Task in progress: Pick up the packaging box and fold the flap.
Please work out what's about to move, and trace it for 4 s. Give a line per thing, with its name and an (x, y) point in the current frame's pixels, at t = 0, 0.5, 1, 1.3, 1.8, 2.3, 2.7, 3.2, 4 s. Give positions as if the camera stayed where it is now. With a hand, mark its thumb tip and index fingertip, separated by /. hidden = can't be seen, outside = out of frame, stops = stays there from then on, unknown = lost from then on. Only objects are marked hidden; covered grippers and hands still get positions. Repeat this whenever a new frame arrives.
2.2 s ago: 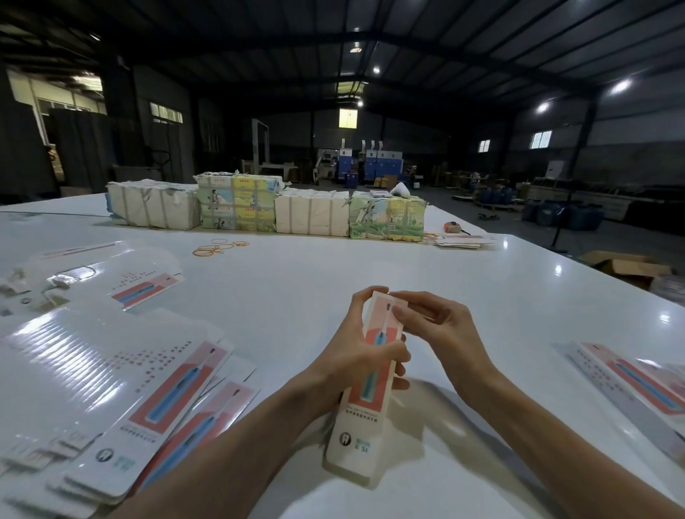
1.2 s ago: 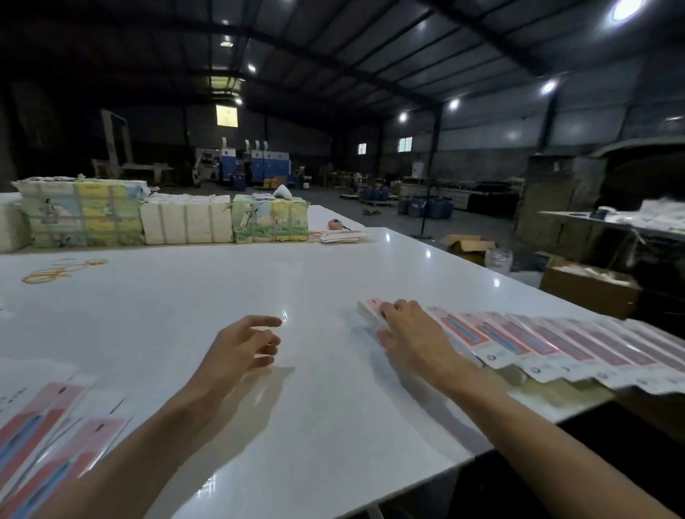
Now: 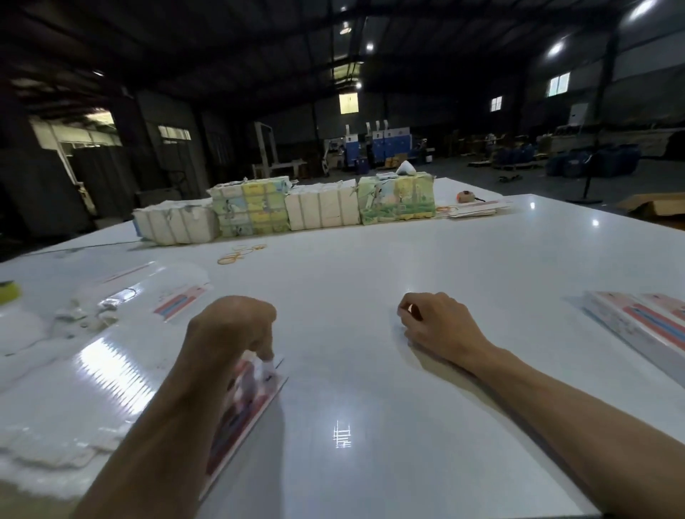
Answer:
white and pink toothbrush box: (236, 383) (209, 397) (314, 312) (386, 350) (381, 349) (381, 344) (377, 340) (362, 325) (379, 324)
left hand: (265, 353)/(263, 331) (250, 388)/(207, 353) (340, 290)/(338, 289) (395, 289)/(417, 314) (374, 282)/(411, 312) (383, 277)/(424, 313) (373, 276)/(414, 310) (362, 274)/(394, 302) (372, 269)/(380, 265)
right hand: (408, 311)/(404, 320) (412, 309)/(407, 319) (411, 295)/(405, 302) (428, 267)/(423, 250) (407, 279)/(405, 283) (413, 269)/(406, 277) (403, 265)/(396, 277) (393, 278)/(393, 257) (395, 272)/(393, 250)

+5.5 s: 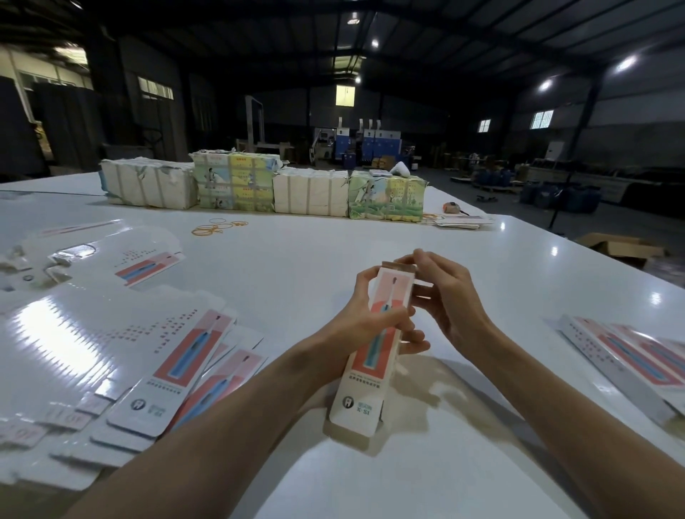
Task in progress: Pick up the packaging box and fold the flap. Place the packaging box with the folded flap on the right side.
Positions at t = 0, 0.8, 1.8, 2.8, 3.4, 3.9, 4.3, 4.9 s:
white and pink toothbrush box: (375, 349) (372, 350) (384, 337) (633, 372) (628, 364) stops
white and pink toothbrush box: (181, 361) (181, 361) (181, 361) (181, 361) (181, 361) (183, 363) (181, 360) (331, 313)
left hand: (417, 317)/(388, 268) (414, 321)/(384, 265) (387, 285)/(371, 268) (397, 327)/(416, 333) (357, 286)/(368, 290) (231, 359)/(190, 328) (230, 343)/(179, 315) (355, 286)/(352, 289)
right hand: (415, 260)/(399, 267) (404, 277)/(392, 270) (386, 276)/(377, 271) (584, 345)/(593, 328) (406, 319)/(406, 327) (407, 319)/(404, 329) (406, 320)/(402, 330) (408, 304)/(401, 310)

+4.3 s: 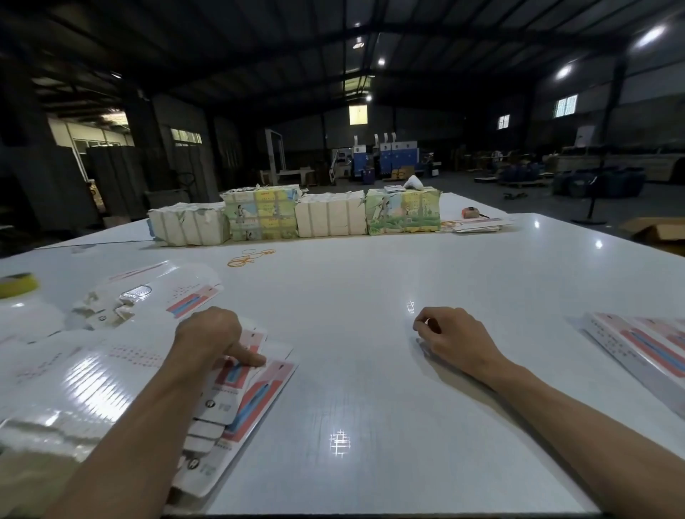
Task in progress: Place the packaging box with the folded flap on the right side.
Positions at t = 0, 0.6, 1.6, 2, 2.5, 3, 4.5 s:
white and pink toothbrush box: (228, 376) (347, 325) (395, 358) (392, 354) (395, 353) (377, 339) (397, 360)
left hand: (267, 360)/(224, 339) (369, 299)/(368, 303) (385, 294)/(416, 322) (393, 292)/(433, 329) (394, 287)/(434, 323) (385, 284)/(404, 316) (433, 339)/(407, 284)
right hand: (423, 327)/(420, 336) (422, 311)/(416, 318) (408, 302)/(406, 293) (418, 287)/(416, 294) (419, 283)/(415, 295) (415, 285)/(415, 269) (431, 286)/(421, 283)

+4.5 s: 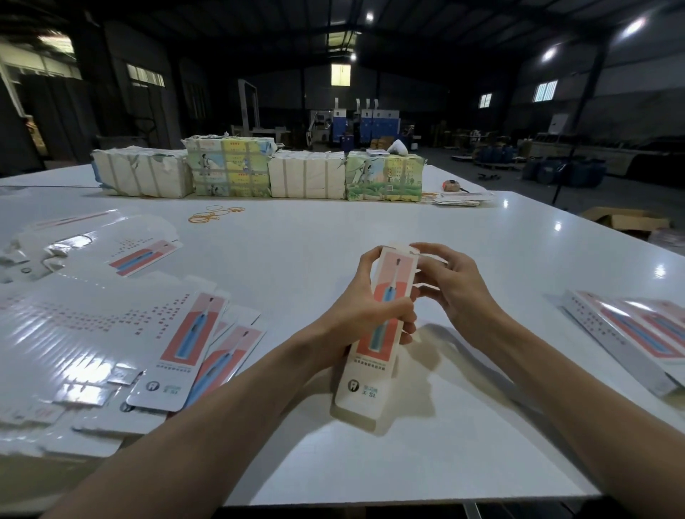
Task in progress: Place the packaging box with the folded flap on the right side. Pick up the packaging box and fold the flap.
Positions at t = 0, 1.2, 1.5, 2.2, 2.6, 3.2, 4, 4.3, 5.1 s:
white and pink toothbrush box: (378, 332) (377, 334) (377, 338) (378, 328) (386, 302) (619, 341) (643, 337) stops
white and pink toothbrush box: (185, 342) (185, 342) (185, 342) (185, 342) (185, 342) (185, 342) (185, 342) (216, 328) (305, 286)
left hand: (416, 311)/(392, 250) (418, 322)/(397, 246) (418, 325)/(402, 251) (410, 306)/(384, 254) (371, 249)/(370, 257) (414, 292)/(411, 320) (384, 270)/(386, 292) (242, 295)/(230, 282) (334, 262)/(329, 264)
right hand: (418, 254)/(407, 250) (418, 256)/(411, 258) (419, 263)/(411, 262) (400, 263)/(395, 250) (363, 307)/(380, 289) (590, 326)/(594, 304) (412, 301)/(415, 308) (416, 301)/(415, 313) (418, 301)/(414, 312)

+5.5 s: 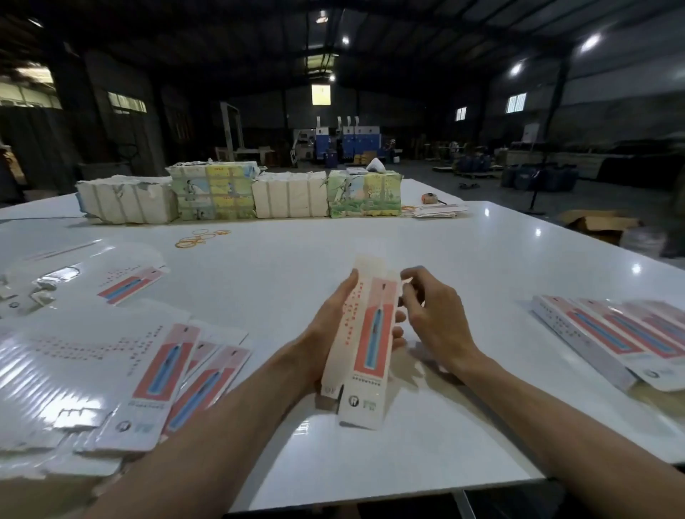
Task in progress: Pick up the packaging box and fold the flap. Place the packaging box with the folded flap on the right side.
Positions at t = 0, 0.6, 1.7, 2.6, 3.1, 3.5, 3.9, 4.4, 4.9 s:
white and pink toothbrush box: (365, 342) (356, 338) (351, 329) (351, 335) (358, 341) (361, 343) (359, 344) (352, 342) (357, 320)
left hand: (358, 271)/(397, 297) (347, 272)/(383, 301) (338, 268)/(380, 297) (390, 312)/(356, 261) (399, 324)/(374, 272) (401, 329)/(373, 267) (400, 334)/(377, 261) (394, 327)/(366, 269) (344, 263)/(329, 257)
right hand: (406, 284)/(399, 282) (365, 270)/(368, 274) (366, 270)/(369, 252) (375, 267)/(368, 272) (396, 270)/(385, 267) (390, 266)/(386, 270) (396, 272)/(387, 274) (381, 273)/(376, 274) (347, 303)/(351, 286)

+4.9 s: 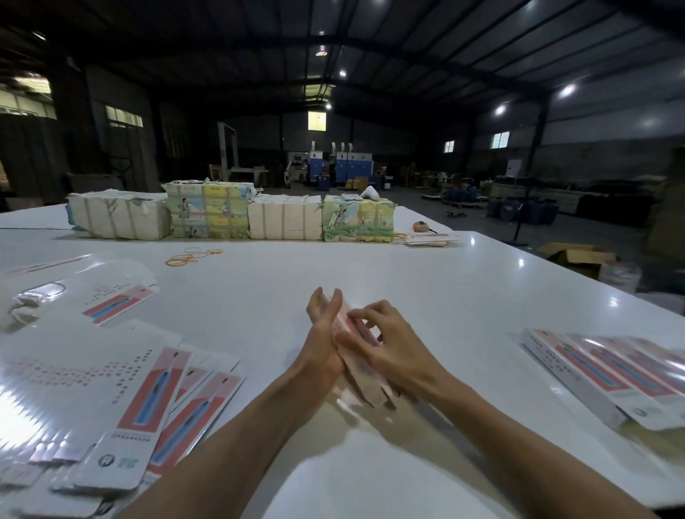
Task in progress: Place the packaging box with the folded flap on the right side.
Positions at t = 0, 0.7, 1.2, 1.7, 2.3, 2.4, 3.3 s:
white and pink toothbrush box: (583, 368) (566, 372) (582, 373) hidden hidden hidden hidden
white and pink toothbrush box: (358, 353) (558, 361) (576, 366) stops
white and pink toothbrush box: (143, 406) (143, 406) (143, 406) (143, 406) (131, 401) (130, 403) (344, 359)
left hand: (341, 291)/(325, 283) (375, 354)/(395, 353) (366, 328)/(380, 332) (273, 322)/(274, 322) (178, 374)/(131, 345) (180, 372)/(129, 343) (355, 291)/(374, 323)
right hand: (343, 332)/(346, 314) (539, 362)/(538, 339) (414, 309)/(419, 315) (376, 328)/(374, 339) (376, 328)/(371, 338) (377, 328)/(371, 338) (379, 300)/(378, 279)

